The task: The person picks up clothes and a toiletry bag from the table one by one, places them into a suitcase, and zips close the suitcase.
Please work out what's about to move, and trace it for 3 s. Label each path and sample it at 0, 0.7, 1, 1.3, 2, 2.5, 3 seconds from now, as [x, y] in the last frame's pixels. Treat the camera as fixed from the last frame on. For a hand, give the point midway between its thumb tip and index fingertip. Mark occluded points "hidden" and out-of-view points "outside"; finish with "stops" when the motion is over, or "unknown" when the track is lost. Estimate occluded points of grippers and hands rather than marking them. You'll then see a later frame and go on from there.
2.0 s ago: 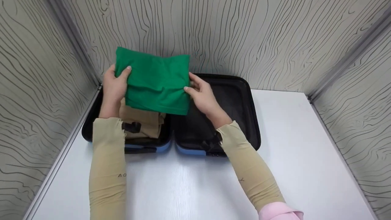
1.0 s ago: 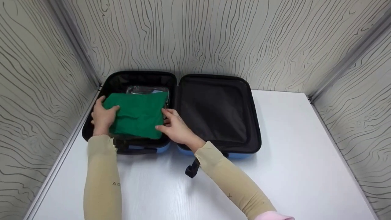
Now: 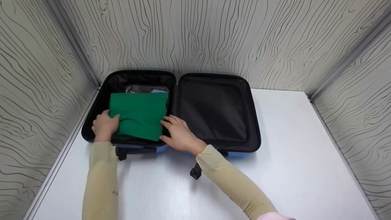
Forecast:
left hand: [118, 117] [104, 128] [95, 137] [96, 140] stops
right hand: [166, 134] [193, 123] [213, 119] [232, 117] [261, 134] [255, 145] unknown

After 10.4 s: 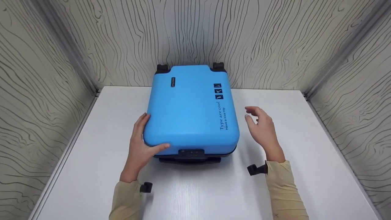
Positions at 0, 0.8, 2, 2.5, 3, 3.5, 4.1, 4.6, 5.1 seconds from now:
blue hard-shell suitcase: [191, 112] [192, 112] [192, 112] [192, 112] [192, 112] [192, 112] [193, 113] [193, 112] [205, 117]
left hand: [164, 134] [171, 139] [169, 139] unknown
right hand: [250, 117] [238, 139] [243, 158] [238, 165] [227, 170] [210, 173] [184, 172] [178, 172] [200, 181]

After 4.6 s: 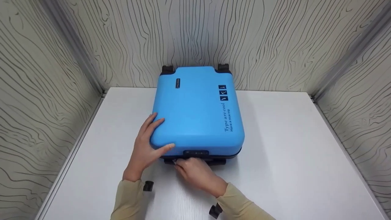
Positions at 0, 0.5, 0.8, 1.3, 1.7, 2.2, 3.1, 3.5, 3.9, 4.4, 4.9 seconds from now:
blue hard-shell suitcase: [197, 114] [210, 118] [215, 122] [215, 123] [211, 123] [208, 120] [209, 107] stops
left hand: [174, 137] [183, 132] [191, 121] [192, 114] [189, 118] [192, 122] [212, 126] [215, 124] [216, 124] [219, 121] unknown
right hand: [183, 173] [204, 183] [212, 190] [217, 190] [222, 185] [241, 174] [262, 134] [263, 131] [263, 132] [263, 134] [263, 142]

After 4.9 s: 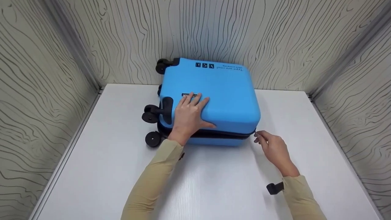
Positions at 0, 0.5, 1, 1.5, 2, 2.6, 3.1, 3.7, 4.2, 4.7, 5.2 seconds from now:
blue hard-shell suitcase: [208, 101] [208, 102] [208, 102] [209, 101] [209, 102] [209, 101] [213, 106] [212, 109] [212, 109] [210, 111] [204, 109]
right hand: [261, 141] [252, 148] [233, 149] [214, 149] [201, 147] [202, 147] [219, 151] [236, 151] [236, 151] [240, 150] [247, 132]

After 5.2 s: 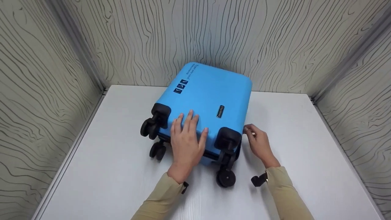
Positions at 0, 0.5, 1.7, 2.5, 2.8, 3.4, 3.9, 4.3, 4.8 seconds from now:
blue hard-shell suitcase: [205, 111] [208, 109] [208, 108] [209, 107] [209, 107] [209, 107] [209, 107] [210, 107] [217, 108]
left hand: [207, 127] [225, 133] [226, 128] [227, 127] unknown
right hand: [248, 134] [254, 122] [258, 140] [257, 157] [249, 159] [222, 156] [206, 156] [203, 153] [216, 160]

